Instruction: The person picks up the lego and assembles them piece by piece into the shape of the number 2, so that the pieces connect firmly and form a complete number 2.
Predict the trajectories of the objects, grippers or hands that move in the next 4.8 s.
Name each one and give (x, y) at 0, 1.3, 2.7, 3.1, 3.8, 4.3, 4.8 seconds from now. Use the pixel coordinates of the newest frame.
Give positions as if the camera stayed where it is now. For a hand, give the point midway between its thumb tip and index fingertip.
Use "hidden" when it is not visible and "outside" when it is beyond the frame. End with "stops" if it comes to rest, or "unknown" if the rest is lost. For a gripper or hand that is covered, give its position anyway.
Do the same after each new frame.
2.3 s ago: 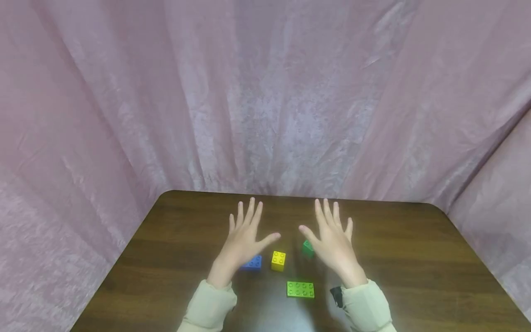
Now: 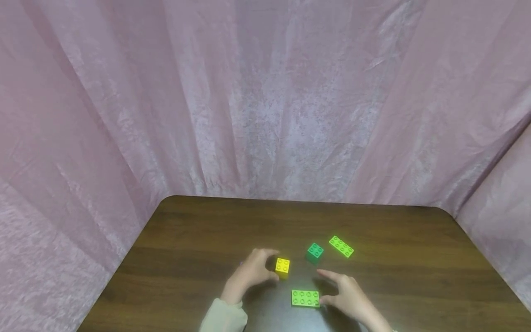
yellow square lego brick: (282, 268) (283, 268) (288, 265) (285, 275) (286, 281) (291, 292) (297, 308)
lime green rectangular lego brick: (305, 299) (305, 299) (303, 299) (301, 316) (302, 315) (303, 316) (308, 317)
left hand: (276, 265) (279, 267) (285, 266) (282, 276) (284, 284) (289, 296) (295, 311)
right hand: (315, 285) (307, 295) (305, 297) (304, 313) stops

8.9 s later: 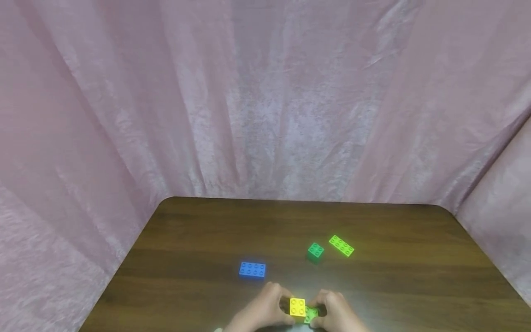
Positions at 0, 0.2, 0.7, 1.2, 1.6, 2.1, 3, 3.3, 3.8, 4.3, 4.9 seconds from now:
left hand: (294, 317) (294, 316) (294, 317) (280, 300) (274, 287) (260, 275) (245, 262) (245, 265) (243, 267) stops

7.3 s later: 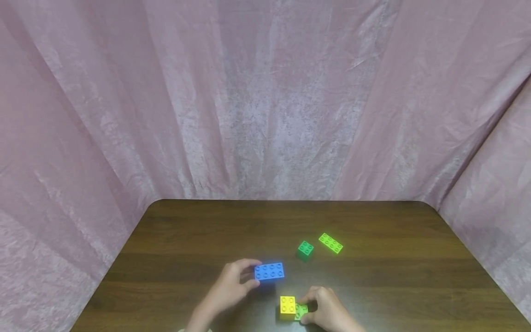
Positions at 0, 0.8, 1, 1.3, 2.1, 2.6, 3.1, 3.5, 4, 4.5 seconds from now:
blue rectangular lego brick: (269, 272) (277, 276) (279, 277) (283, 278) (291, 290) (291, 294) (294, 296) (295, 299) stops
left hand: (258, 273) (265, 275) (268, 276) (271, 278) (280, 289) (280, 293) (283, 295) (284, 299) stops

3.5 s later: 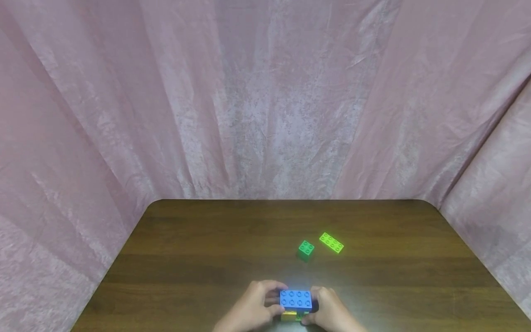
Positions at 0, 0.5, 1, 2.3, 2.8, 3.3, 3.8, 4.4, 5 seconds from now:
left hand: (284, 300) (285, 301) (285, 303) (287, 304) (287, 307) (287, 307) (288, 308) (286, 307) (283, 317)

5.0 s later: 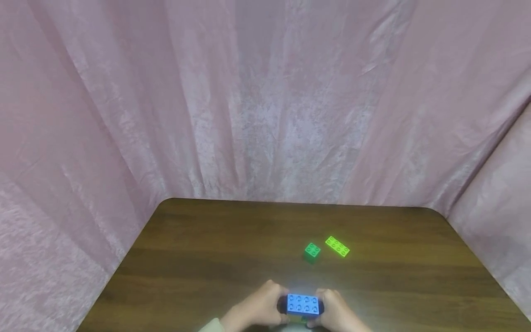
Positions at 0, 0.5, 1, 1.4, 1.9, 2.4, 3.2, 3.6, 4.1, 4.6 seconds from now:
left hand: (288, 315) (294, 310) (294, 307) (294, 307) (294, 308) (294, 307) (300, 311) stops
right hand: (305, 317) (305, 315) (306, 316) (305, 316) (304, 314) (310, 307) (314, 263) (311, 252) (305, 242) (305, 245)

